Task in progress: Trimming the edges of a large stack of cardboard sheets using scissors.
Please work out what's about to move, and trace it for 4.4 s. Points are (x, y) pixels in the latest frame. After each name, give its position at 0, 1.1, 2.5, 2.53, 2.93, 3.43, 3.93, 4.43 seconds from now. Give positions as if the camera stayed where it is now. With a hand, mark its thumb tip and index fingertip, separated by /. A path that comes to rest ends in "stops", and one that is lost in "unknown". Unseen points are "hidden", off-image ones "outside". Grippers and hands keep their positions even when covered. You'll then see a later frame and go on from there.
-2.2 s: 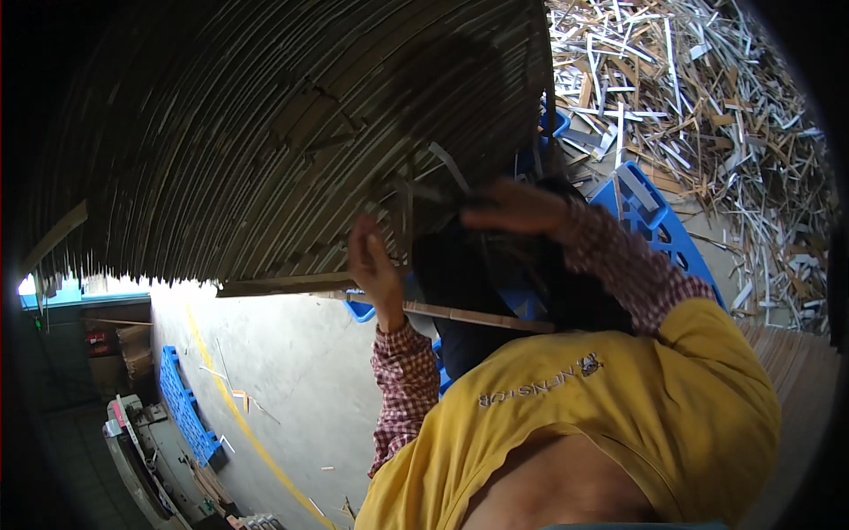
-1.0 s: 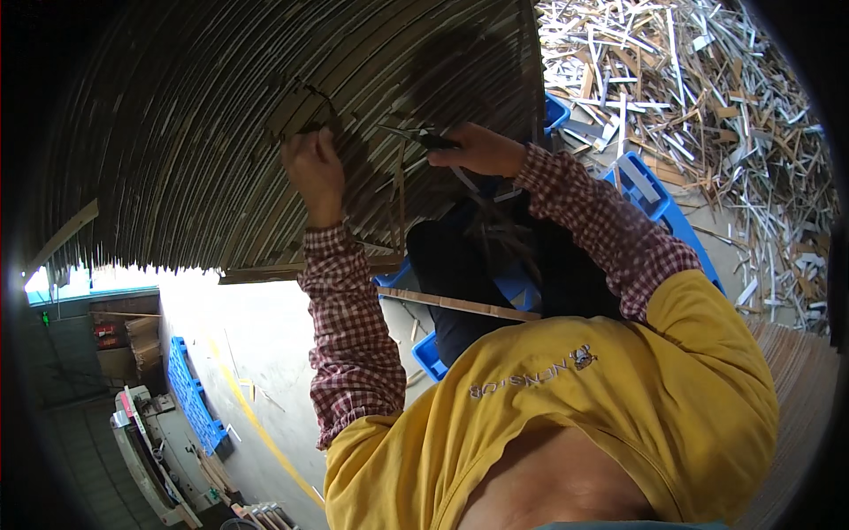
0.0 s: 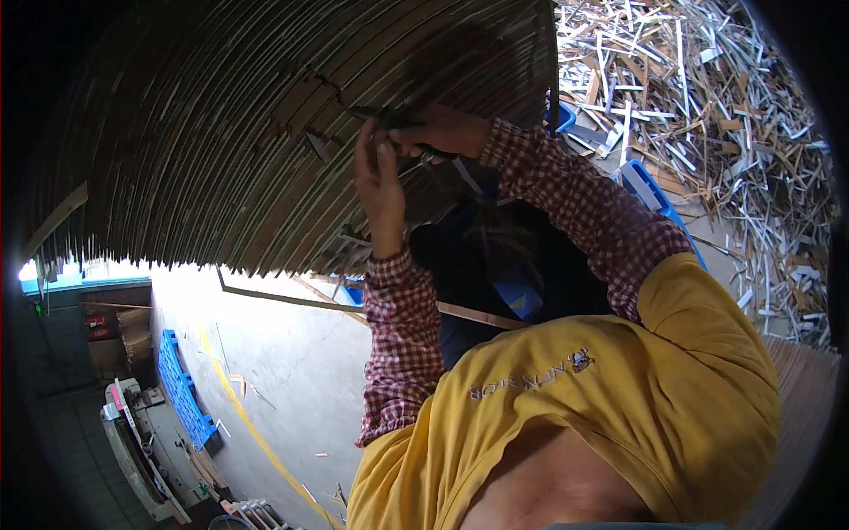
black-handled plier-like scissors: (389, 119) (483, 229) (437, 160) (418, 146) (389, 124) (448, 230) (406, 137) (401, 140)
left hand: (380, 145)/(371, 125) (457, 135)/(426, 115) (396, 214)/(402, 199) (390, 203)/(391, 187) (384, 145)/(375, 125) (474, 233)/(467, 223) (385, 183)/(380, 169) (388, 145)/(396, 129)
right hand: (389, 137)/(403, 154) (497, 250)/(497, 250) (445, 182)/(444, 177) (431, 170)/(431, 165) (382, 141)/(394, 158) (468, 249)/(457, 235) (414, 159)/(424, 162) (400, 158)/(419, 172)

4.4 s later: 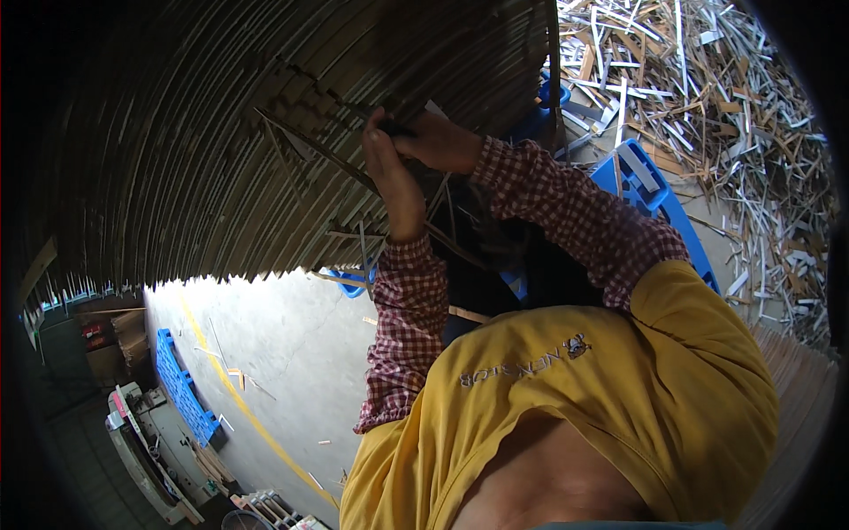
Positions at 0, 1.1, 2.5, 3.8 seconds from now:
black-handled plier-like scissors: (387, 125) (534, 298) (388, 144) (554, 214)
left hand: (373, 134)/(381, 114) (524, 302)/(506, 259) (382, 155)/(373, 140) (438, 269)/(440, 254)
right hand: (387, 145)/(407, 158) (536, 320)/(538, 312) (390, 160)/(395, 158) (564, 237)/(550, 234)

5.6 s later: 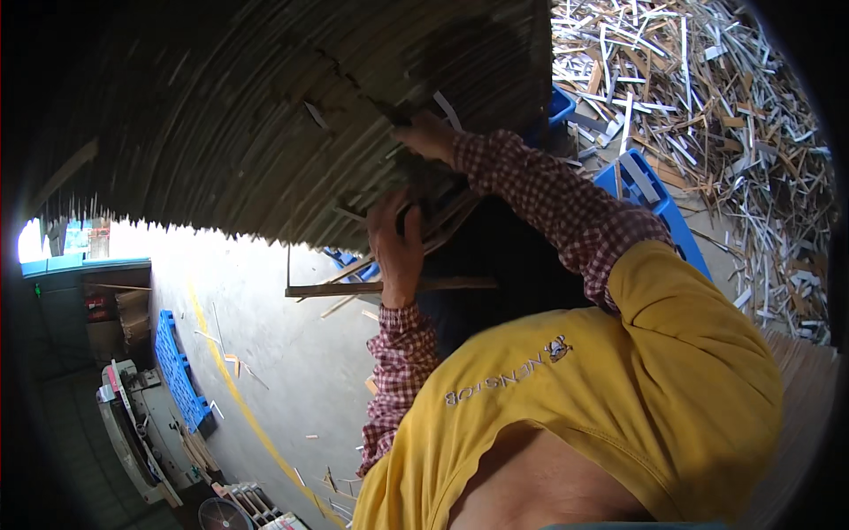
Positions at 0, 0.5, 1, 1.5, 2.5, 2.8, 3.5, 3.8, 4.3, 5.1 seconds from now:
black-handled plier-like scissors: (391, 114) (505, 217) (395, 104) (467, 186) (497, 207) (523, 130) (531, 191) (545, 251) (409, 123) (422, 128)
left hand: (425, 214)/(414, 196) (405, 196)/(411, 204) (373, 204)/(381, 202) (391, 210)/(389, 200) (384, 156)/(370, 119) (378, 145)/(374, 135) (464, 208)/(451, 167) (403, 246)/(405, 221) (380, 208)/(363, 181) (382, 218)/(373, 206)
right hand: (396, 135)/(413, 149) (520, 230)/(516, 226) (394, 120)/(406, 134) (468, 208)/(475, 208) (511, 220)/(509, 218) (536, 154)/(518, 155) (531, 206)/(537, 212) (558, 263)/(555, 256) (407, 145)/(422, 153) (420, 140)/(429, 149)

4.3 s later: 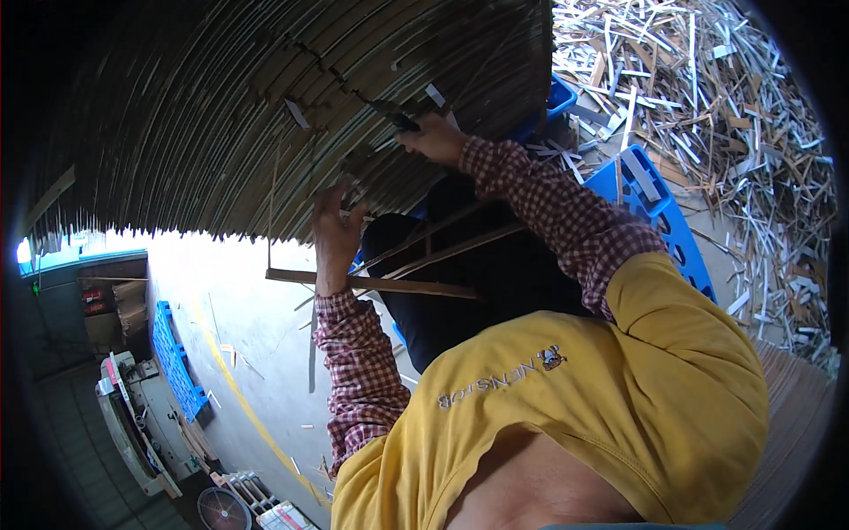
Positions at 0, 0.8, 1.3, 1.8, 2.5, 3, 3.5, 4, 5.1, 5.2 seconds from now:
black-handled plier-like scissors: (397, 118) (412, 122) (401, 120) (390, 120) (458, 161) (392, 118) (496, 231) (422, 137) (576, 154) (608, 173)
long thin cardboard strip: hidden hidden hidden hidden hidden hidden hidden hidden (361, 178) (354, 136)
left hand: (365, 207)/(348, 180) (369, 216)/(360, 203) (367, 213)/(357, 200) (373, 204)/(356, 185) (369, 224)/(368, 218) (367, 218)/(354, 197) (453, 222)/(444, 166) (386, 214)/(389, 206) (410, 188)/(412, 177) (404, 195)/(406, 187)
right hand: (394, 140)/(410, 148) (409, 135)/(419, 143) (401, 138)/(413, 151) (397, 140)/(404, 145) (477, 183)/(487, 183) (393, 137)/(408, 144) (501, 225)/(506, 220) (433, 152)/(445, 155) (601, 183)/(597, 183) (627, 198)/(633, 196)

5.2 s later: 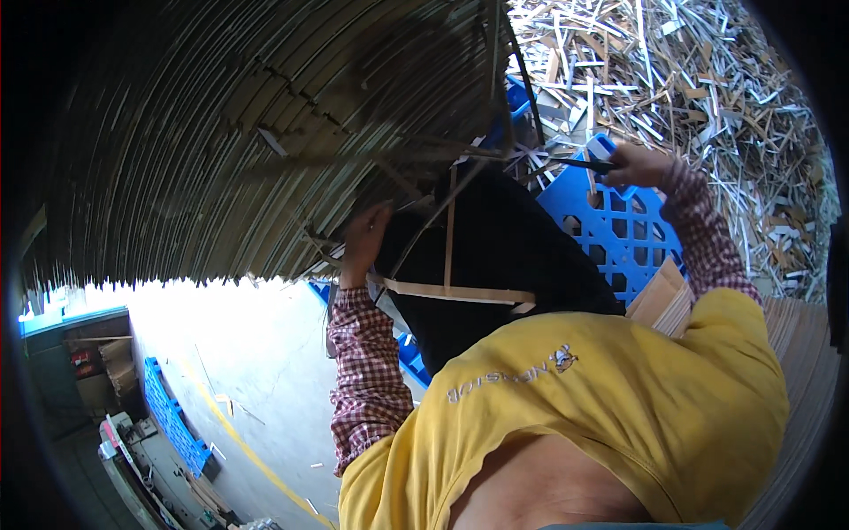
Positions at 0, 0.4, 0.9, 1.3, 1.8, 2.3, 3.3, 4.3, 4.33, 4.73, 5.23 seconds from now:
black-handled plier-like scissors: (588, 164) (506, 98) (470, 42) (548, 115) (505, 50) (489, 33) (469, 20) (460, 26) (459, 27) (438, 29) (502, 87)
left hand: (390, 214)/(390, 205) (376, 176)/(350, 149) (394, 149)/(377, 125) (348, 124)/(325, 102) unknown
right hand: (609, 185)/(614, 183) (523, 121)/(518, 122) (468, 54)/(471, 72) (553, 122)/(553, 138) (507, 63)/(513, 75) (484, 46)/(500, 66) (463, 32)/(471, 51) (458, 33)/(466, 58) (456, 31)/(466, 57) (432, 43)/(448, 60) (511, 106)/(510, 114)

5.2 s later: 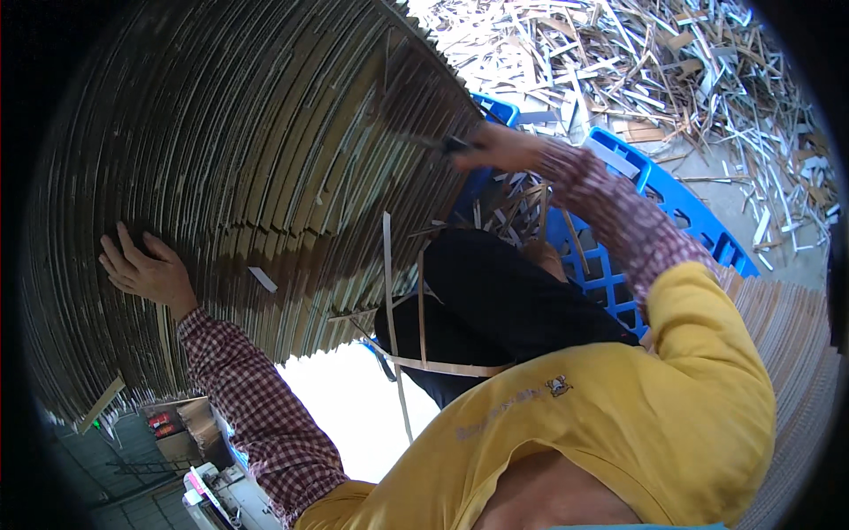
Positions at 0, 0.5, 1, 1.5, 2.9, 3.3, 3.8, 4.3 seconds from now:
black-handled plier-like scissors: (444, 144) (379, 83) (379, 81) (526, 184) (370, 61) (365, 56) (464, 152) (368, 43)
right hand: (456, 166)/(466, 166) (376, 93)/(399, 109) (377, 93)/(404, 112) (511, 183)/(506, 164) (370, 75)/(389, 90) (364, 68)/(388, 88) (461, 157)/(479, 162) (366, 55)/(392, 74)

